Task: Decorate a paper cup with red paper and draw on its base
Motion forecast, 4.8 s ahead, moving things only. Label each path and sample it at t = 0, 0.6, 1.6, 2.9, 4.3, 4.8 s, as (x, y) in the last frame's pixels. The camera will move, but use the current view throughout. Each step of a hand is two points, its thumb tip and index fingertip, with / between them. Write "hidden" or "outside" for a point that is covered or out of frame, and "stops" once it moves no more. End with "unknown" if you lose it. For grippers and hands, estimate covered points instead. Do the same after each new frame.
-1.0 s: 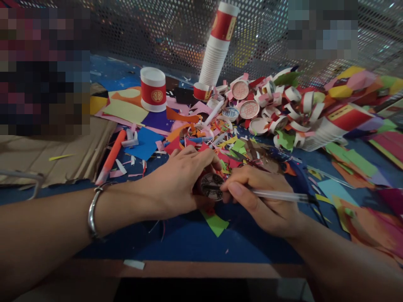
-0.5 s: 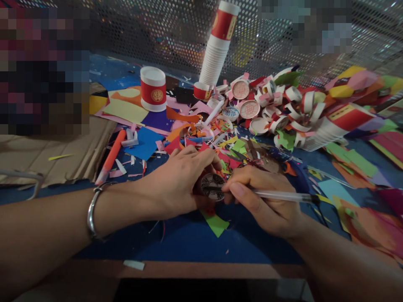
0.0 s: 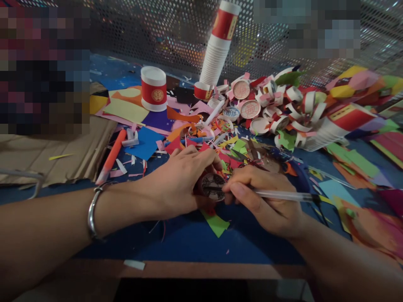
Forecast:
clear pen with black end: (269, 195) (271, 187) (275, 195) (274, 192) (273, 189) (279, 191)
right hand: (231, 186)/(228, 198) (237, 181)/(233, 192) (236, 185)/(233, 196) (237, 181)/(233, 194) stops

